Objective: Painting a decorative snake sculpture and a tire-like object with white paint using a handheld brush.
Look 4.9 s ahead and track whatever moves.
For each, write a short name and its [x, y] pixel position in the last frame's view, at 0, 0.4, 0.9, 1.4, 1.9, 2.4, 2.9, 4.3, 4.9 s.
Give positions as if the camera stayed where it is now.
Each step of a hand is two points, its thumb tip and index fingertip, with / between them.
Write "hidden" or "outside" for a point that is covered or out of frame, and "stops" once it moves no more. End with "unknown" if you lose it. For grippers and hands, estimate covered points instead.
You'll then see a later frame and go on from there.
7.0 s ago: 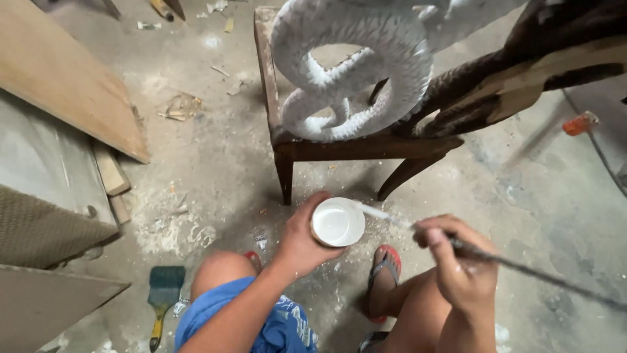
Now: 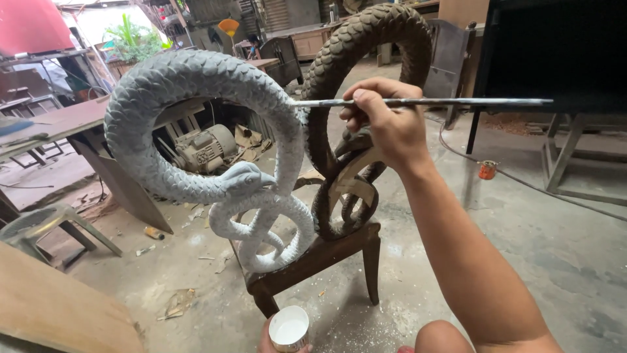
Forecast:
long thin paintbrush: [421, 102] [414, 115] [416, 134] [362, 252] [352, 276] [383, 269] [388, 159] [393, 156] [382, 173]
right hand: [356, 91]/[342, 99] [370, 105]/[358, 109] [368, 119]/[357, 122] [317, 286]/[321, 292] [318, 303]/[318, 308] [358, 282]/[356, 286] [386, 158]/[374, 142] [378, 149]/[365, 138] [362, 161]/[354, 147]

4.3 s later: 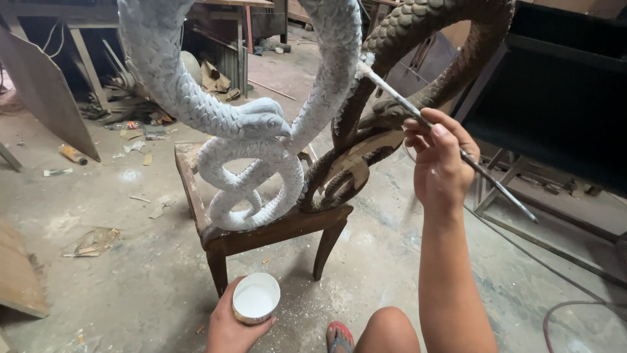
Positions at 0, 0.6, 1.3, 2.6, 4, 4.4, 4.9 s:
long thin paintbrush: [448, 140] [431, 155] [424, 182] [315, 276] [409, 177] [417, 188] [410, 198]
right hand: [434, 128]/[423, 113] [415, 135]/[409, 119] [399, 158]/[392, 144] [278, 292]/[274, 294] [389, 162]/[392, 140] [390, 149]/[381, 138] [382, 157]/[372, 147]

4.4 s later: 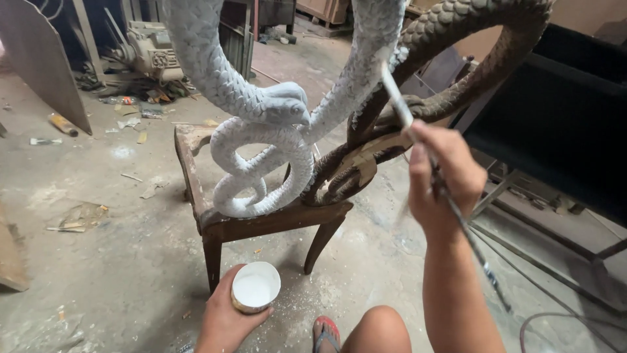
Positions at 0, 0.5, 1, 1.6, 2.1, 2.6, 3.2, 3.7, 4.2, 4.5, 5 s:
long thin paintbrush: [442, 184] [434, 194] [406, 200] [412, 197] [410, 187] [438, 181] [421, 192] [447, 189] [457, 181] [419, 178] [415, 203]
right hand: [418, 144]/[410, 131] [409, 151]/[399, 140] [383, 165]/[379, 151] [397, 164]/[391, 150] [395, 158]/[395, 138] [424, 149]/[418, 130] [401, 167]/[405, 139] [425, 157]/[421, 140] [428, 147]/[424, 129] [409, 171]/[403, 157] [401, 168]/[399, 148]

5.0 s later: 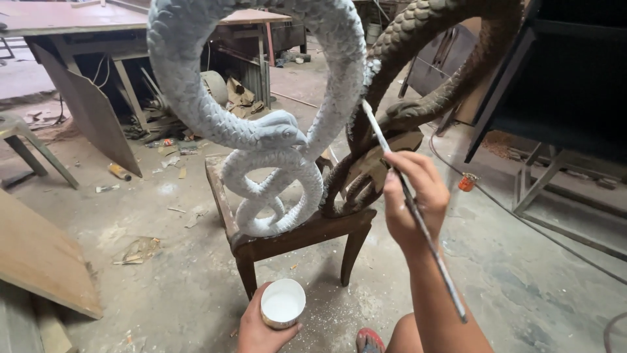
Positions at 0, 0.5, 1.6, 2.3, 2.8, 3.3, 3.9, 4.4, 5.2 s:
long thin paintbrush: [411, 206] [395, 217] [347, 226] [352, 217] [353, 212] [348, 195] [376, 202] [361, 207] [401, 227]
right hand: [392, 173]/[387, 155] [373, 180]/[370, 162] [327, 180]/[332, 164] [334, 179]/[337, 162] [332, 175]/[334, 154] [333, 164]/[337, 142] [356, 163]/[355, 139] [338, 167]/[340, 141] [377, 204]/[370, 193]

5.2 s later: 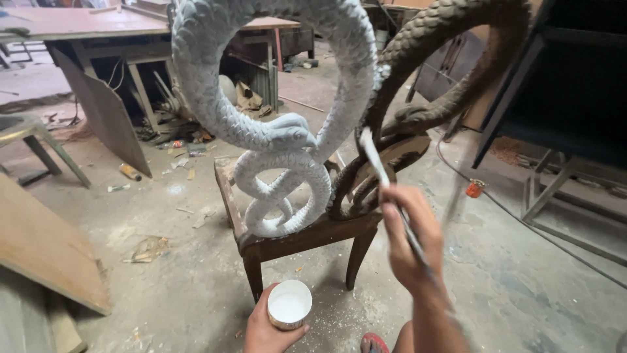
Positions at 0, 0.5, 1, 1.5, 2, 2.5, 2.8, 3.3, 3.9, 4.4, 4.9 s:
paper cup of white paint: [289, 305] [298, 302] [312, 305] [301, 305] [291, 298] [291, 301] stops
long thin paintbrush: [409, 230] [410, 251] [393, 255] [385, 262] [424, 240] [417, 196] [401, 180] [400, 193] [420, 205] [395, 217] [387, 253]
left hand: [307, 326]/[281, 286] [314, 323]/[287, 285] [323, 326]/[302, 283] [314, 327]/[291, 287] [307, 317]/[284, 281] [310, 321]/[284, 282] [308, 323]/[282, 280] [309, 323]/[283, 278] [310, 324]/[285, 283] stops
right hand: [385, 207]/[378, 196] [368, 250]/[364, 251] [341, 269]/[342, 273] [337, 277]/[335, 283] [391, 233]/[383, 232] [388, 160]/[381, 141] [375, 144]/[372, 119] [377, 150]/[371, 126] [392, 164]/[387, 140] [371, 178]/[367, 155] [352, 231]/[348, 220]

